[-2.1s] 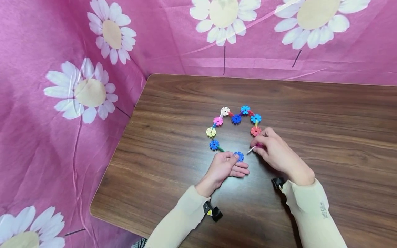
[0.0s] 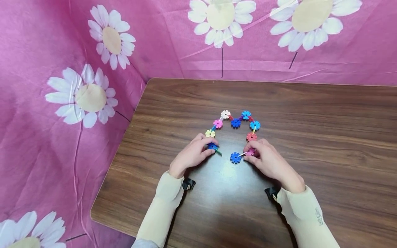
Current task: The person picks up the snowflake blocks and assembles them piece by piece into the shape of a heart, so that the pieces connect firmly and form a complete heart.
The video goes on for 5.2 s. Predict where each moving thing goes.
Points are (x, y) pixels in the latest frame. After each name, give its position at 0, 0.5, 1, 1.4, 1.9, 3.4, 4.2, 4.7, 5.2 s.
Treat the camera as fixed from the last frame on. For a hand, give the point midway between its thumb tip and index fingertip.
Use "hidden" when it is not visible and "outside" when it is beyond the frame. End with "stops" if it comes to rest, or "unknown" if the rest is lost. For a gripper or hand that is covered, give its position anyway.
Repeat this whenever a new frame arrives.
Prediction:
heart-shaped chain of colorful snowflake blocks: (234, 134) (236, 133) (236, 134) (238, 133) (238, 133) (242, 130) (241, 136) stops
blue snowflake block: (236, 158) (232, 155) (230, 156) (232, 155) (233, 155) (242, 148) (238, 157) stops
left hand: (221, 149) (227, 149) (226, 150) (229, 149) (230, 149) (240, 148) (234, 155) (223, 137) (229, 136)
right hand: (250, 156) (246, 155) (244, 154) (245, 154) (247, 154) (257, 140) (270, 142) (266, 132) (263, 134)

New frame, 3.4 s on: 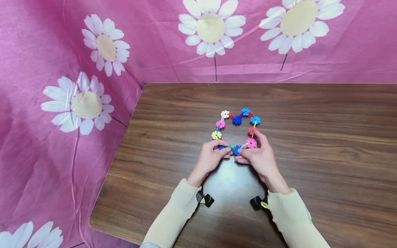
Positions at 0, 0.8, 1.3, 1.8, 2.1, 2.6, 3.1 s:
heart-shaped chain of colorful snowflake blocks: (236, 132) (236, 137) (236, 138) (236, 137) (238, 137) (241, 137) (244, 138)
blue snowflake block: (237, 149) (234, 158) (234, 159) (236, 159) (237, 160) (238, 158) (241, 160)
left hand: (235, 149) (230, 156) (219, 139) (224, 137) (226, 138) (224, 137) (227, 138)
right hand: (251, 140) (264, 143) (260, 133) (257, 134) (258, 135) (263, 133) (274, 130)

